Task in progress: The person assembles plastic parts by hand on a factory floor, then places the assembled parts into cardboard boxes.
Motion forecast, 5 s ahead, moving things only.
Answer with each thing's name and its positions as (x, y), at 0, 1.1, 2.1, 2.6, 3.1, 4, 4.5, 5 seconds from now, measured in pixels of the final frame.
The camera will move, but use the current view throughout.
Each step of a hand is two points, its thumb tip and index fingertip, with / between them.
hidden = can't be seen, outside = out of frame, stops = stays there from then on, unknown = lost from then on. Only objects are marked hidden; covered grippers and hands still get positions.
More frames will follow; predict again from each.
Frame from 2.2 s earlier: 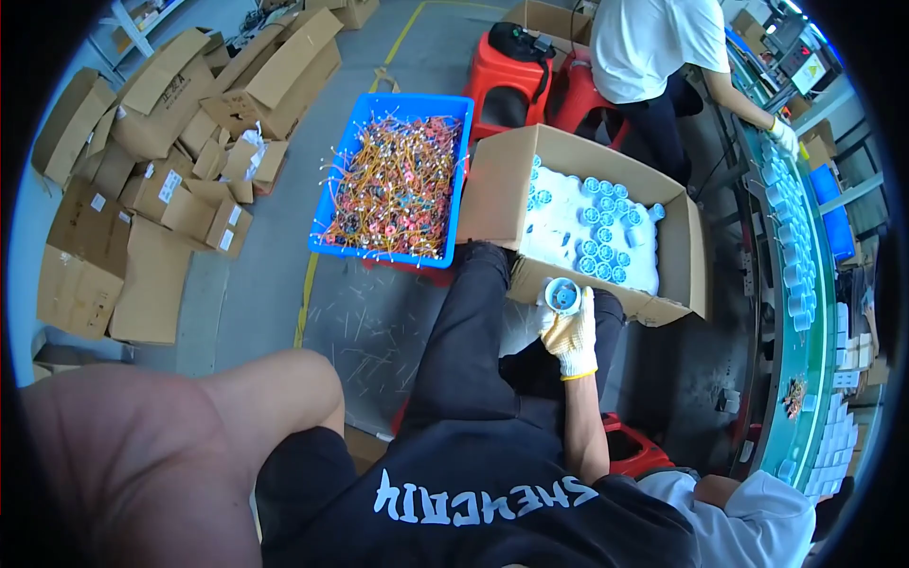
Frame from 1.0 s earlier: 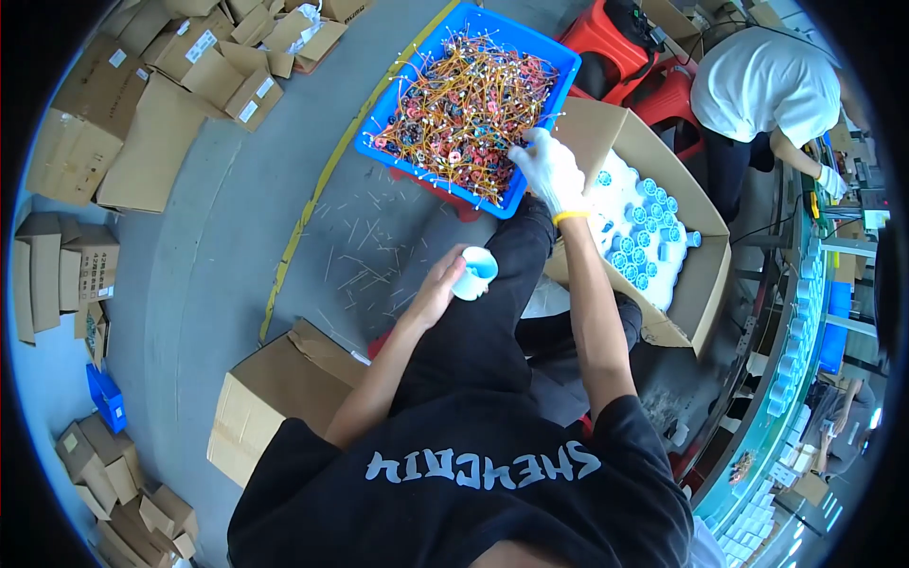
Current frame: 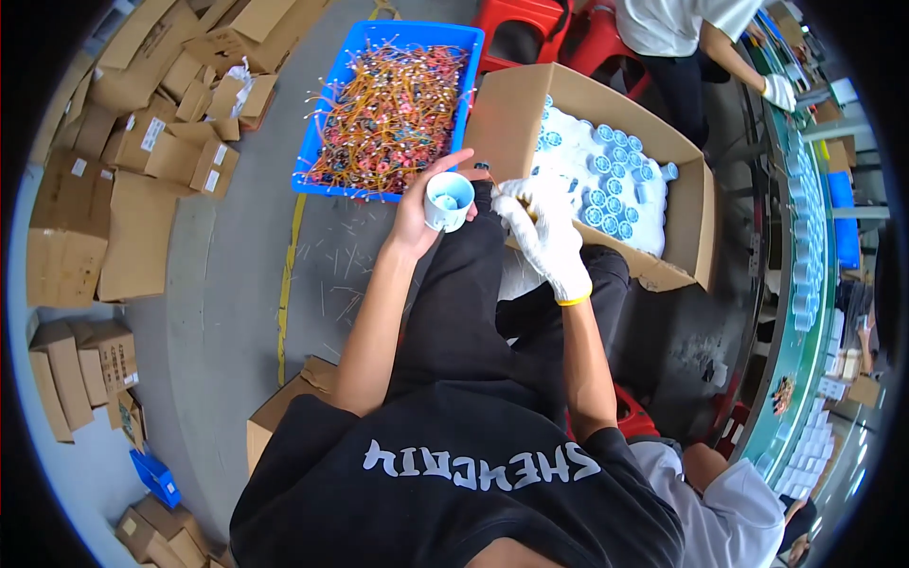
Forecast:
light blue cylindrical plastic housing: (449, 200) (448, 230) (476, 264) (485, 272) (491, 224) (475, 202) (471, 209) (489, 214)
small round circuit board with orange wire: (483, 169) (481, 204) (509, 268) (509, 199) (536, 212) (546, 246) (542, 242) (531, 240)
left hand: (435, 163)/(473, 156) (433, 195)/(470, 186) (481, 224)/(522, 230) (500, 227)/(527, 209) (493, 182)/(527, 193) (440, 169)/(466, 151) (433, 175)/(472, 158) (456, 176)/(486, 166)
right hand: (507, 204)/(505, 199) (549, 223)/(537, 218) (524, 256)/(510, 224) (528, 255)/(517, 235) (578, 227)/(551, 225) (584, 279)/(596, 252) (569, 289)/(588, 262) (546, 281)/(560, 257)

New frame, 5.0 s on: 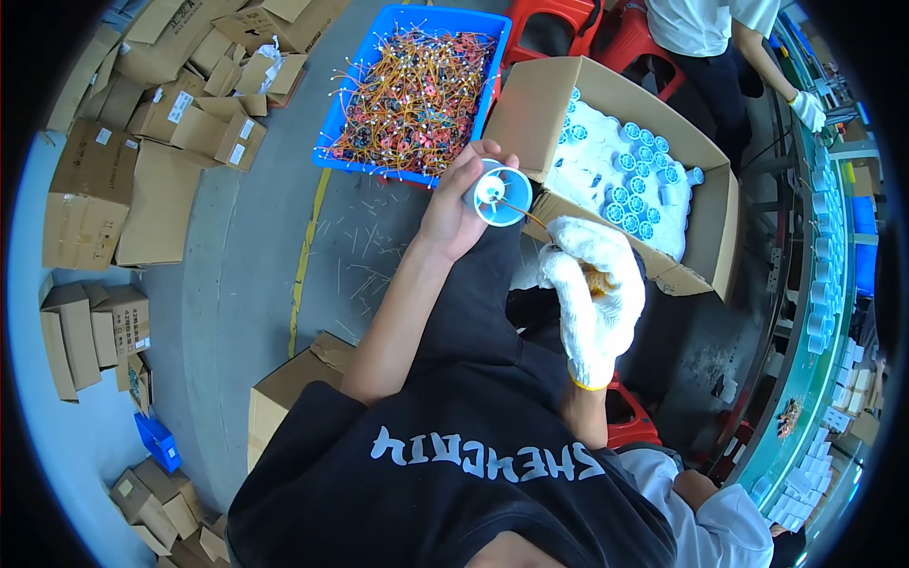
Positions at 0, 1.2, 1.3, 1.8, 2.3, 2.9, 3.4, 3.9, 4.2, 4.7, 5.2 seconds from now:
light blue cylindrical plastic housing: (498, 195) (518, 214) (515, 211) (501, 207) (500, 207) (499, 204) (501, 205) (512, 211) (513, 207) (547, 198) (557, 197)
small round circuit board with orange wire: (535, 220) hidden hidden (521, 223) (520, 212) (509, 209) (501, 206) (515, 187) (524, 175) (539, 155) (540, 153)
left hand: (466, 154)/(498, 148) (486, 181)/(532, 171) (483, 172)/(529, 169) (472, 163)/(518, 171) (470, 162)/(514, 171) (474, 155)/(526, 171) (472, 151)/(526, 161) (493, 149)/(548, 155) (501, 141)/(543, 148) (515, 168)/(512, 169) (565, 221)/(543, 163)
right hand: (549, 263)/(564, 239) (535, 248)/(547, 234) (522, 247)/(540, 232) (515, 232)/(533, 219) (529, 227)/(546, 216) (521, 218)/(535, 215) (550, 229)/(572, 208) (521, 218)/(540, 185) (524, 213)/(535, 184) (551, 207)/(549, 174) (564, 208)/(573, 179)

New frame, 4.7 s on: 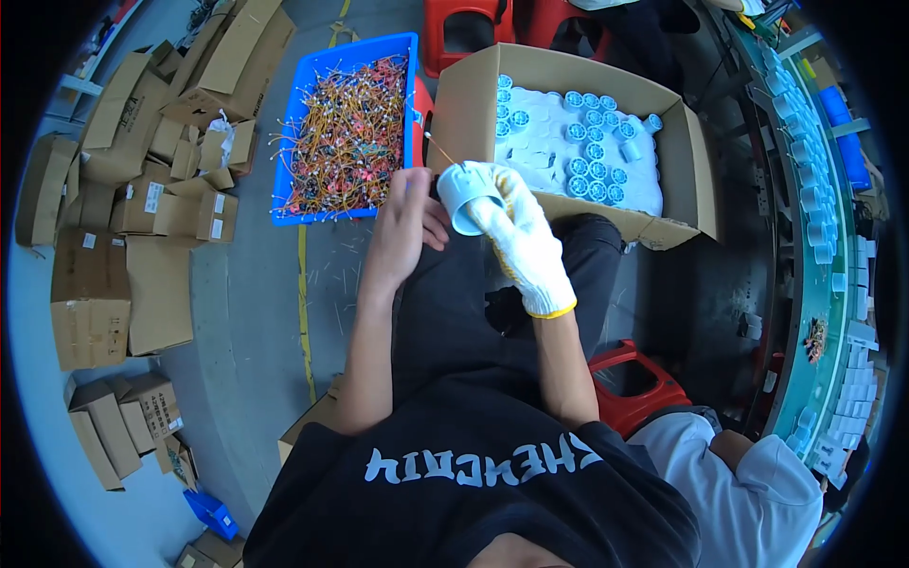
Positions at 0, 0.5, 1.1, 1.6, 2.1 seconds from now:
light blue cylindrical plastic housing: (469, 196) (482, 191) (492, 184) (502, 225) (572, 217)
small round circuit board with orange wire: (447, 158) (452, 155) (463, 168) (472, 179) hidden
left hand: (429, 178)/(438, 178) (495, 212)/(459, 163) (499, 196)/(474, 157) (480, 197)/(491, 186) (553, 217)/(556, 187)
right hand: (471, 204)/(467, 172) (492, 200)/(495, 168) (496, 189)/(499, 166) (505, 238)/(524, 199) (565, 226)/(585, 199)

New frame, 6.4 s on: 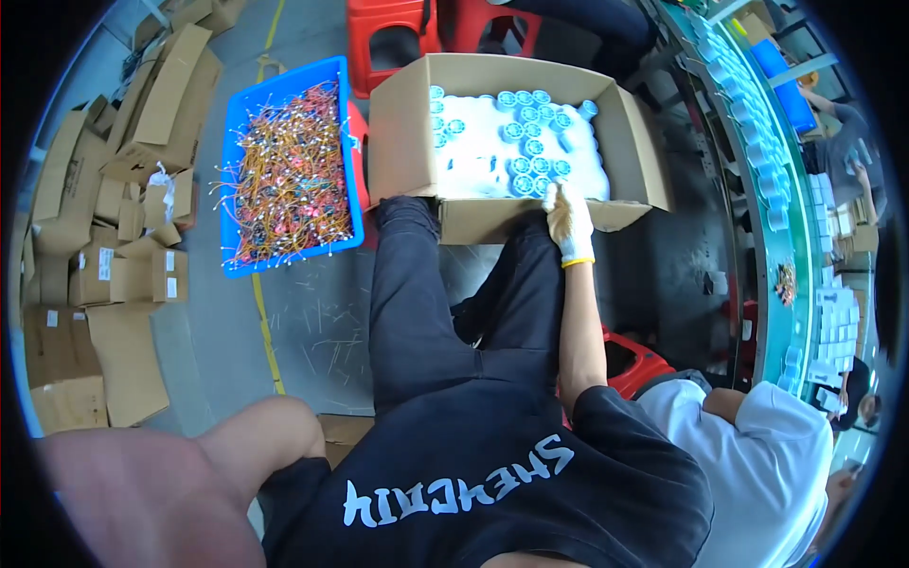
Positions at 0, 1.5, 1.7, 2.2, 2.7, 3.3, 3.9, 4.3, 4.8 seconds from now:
light blue cylindrical plastic housing: (439, 139) hidden hidden (493, 134) (407, 293) (359, 349) (317, 287) (335, 276) (378, 269)
small round circuit board with orange wire: hidden hidden hidden hidden hidden (317, 181) (291, 177) (325, 207) (387, 236)
left hand: (78, 438)/(66, 466) (444, 248)/(439, 242) (440, 247)/(435, 244) (445, 240)/(438, 238) (385, 283)/(401, 272) (337, 338)/(349, 329) (293, 261)/(299, 242) (307, 250)/(330, 217) (344, 237)/(387, 210)
right hand: (571, 185)/(564, 179) (446, 158)/(453, 144) (444, 157)/(454, 146) (488, 136)/(479, 139) (432, 278)/(416, 285) (320, 183)/(324, 174) (299, 169)/(304, 161) (355, 190)/(348, 167) (410, 246)/(402, 218)

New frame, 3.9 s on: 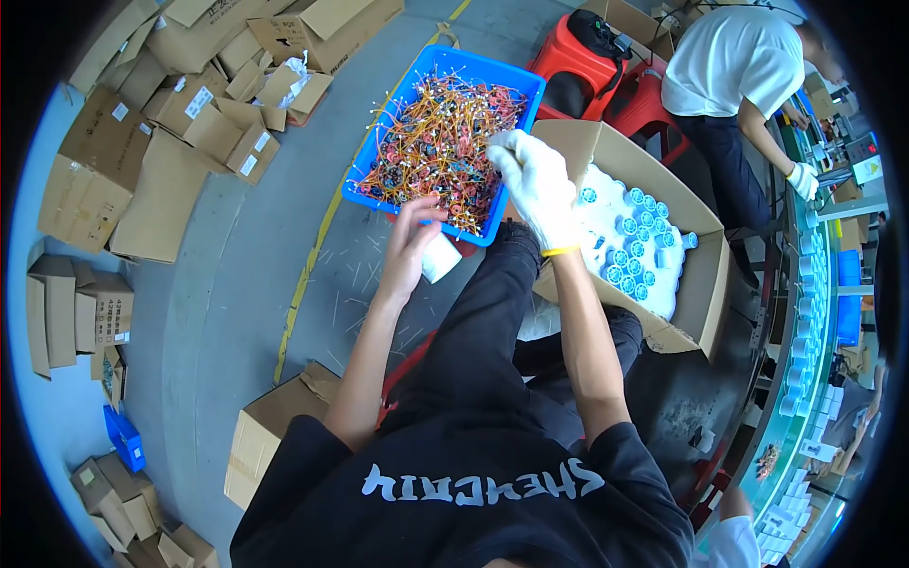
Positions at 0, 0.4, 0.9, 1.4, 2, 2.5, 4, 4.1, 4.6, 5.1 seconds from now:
light blue cylindrical plastic housing: (438, 257) (472, 259) (511, 276) (515, 292) (520, 255) (542, 258) (553, 257) (557, 252) (557, 263) (539, 263)
small round circuit board with orange wire: (481, 153) (517, 202) (539, 256) (543, 276) (566, 282) (589, 283) (586, 277) (585, 276) (582, 273) (569, 273)
left hand: (431, 221)/(440, 208) (465, 223)/(493, 208) (502, 233)/(540, 234) (518, 249)/(553, 248) (501, 220)/(534, 216) (523, 220)/(554, 219) (530, 221)/(562, 228) (522, 215)/(560, 225) (535, 225)/(582, 233) (525, 222)/(566, 232)
right hand: (495, 152)/(500, 148) (550, 207)/(555, 185) (551, 274)/(557, 249) (547, 286)/(540, 267) (595, 274)/(595, 260) (616, 293)/(625, 283) (583, 285)/(609, 269) (577, 283)/(601, 264) (573, 284)/(583, 268) (562, 286)/(580, 274)

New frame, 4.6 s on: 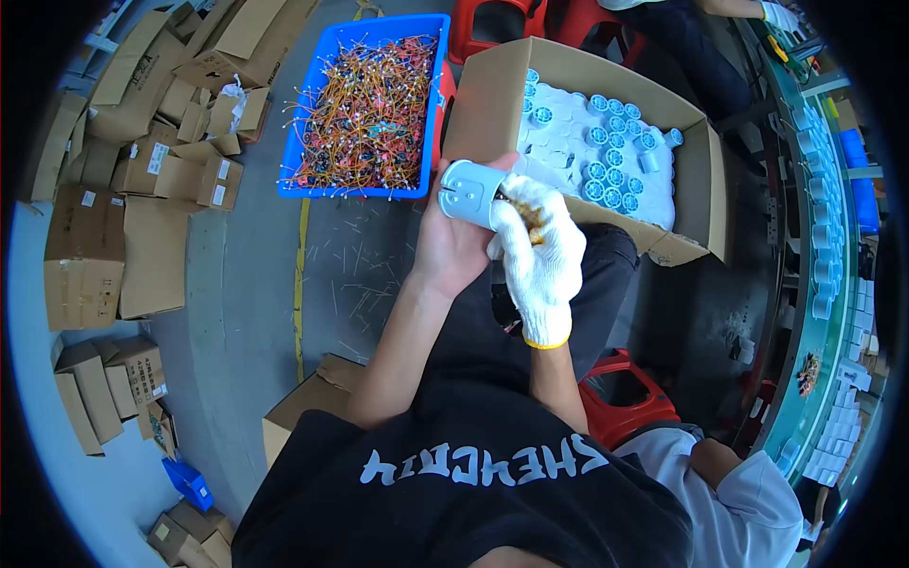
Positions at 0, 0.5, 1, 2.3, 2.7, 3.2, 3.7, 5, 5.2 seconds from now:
light blue cylindrical plastic housing: (473, 195) (458, 200) (455, 202) (472, 205) (486, 200) (487, 210) (527, 199) (819, 279) hidden
small round circuit board with orange wire: (501, 197) (482, 201) (462, 205) hidden (476, 152) (463, 160) hidden hidden hidden
left hand: (435, 162)/(502, 153) (430, 163)/(485, 158) (431, 162)/(495, 165) (430, 147)/(470, 167) (501, 225)/(468, 168) (467, 180)/(471, 170) (513, 198)/(511, 172) (465, 236)/(469, 238) (471, 235)/(476, 234)
right hand: (494, 212)/(502, 191) (477, 218)/(495, 199) (478, 225)/(490, 203) (474, 226)/(484, 185) (489, 213)/(507, 168) (486, 218)/(505, 172) (519, 209)/(533, 183) (813, 269)/(828, 281) (799, 244)/(818, 248)

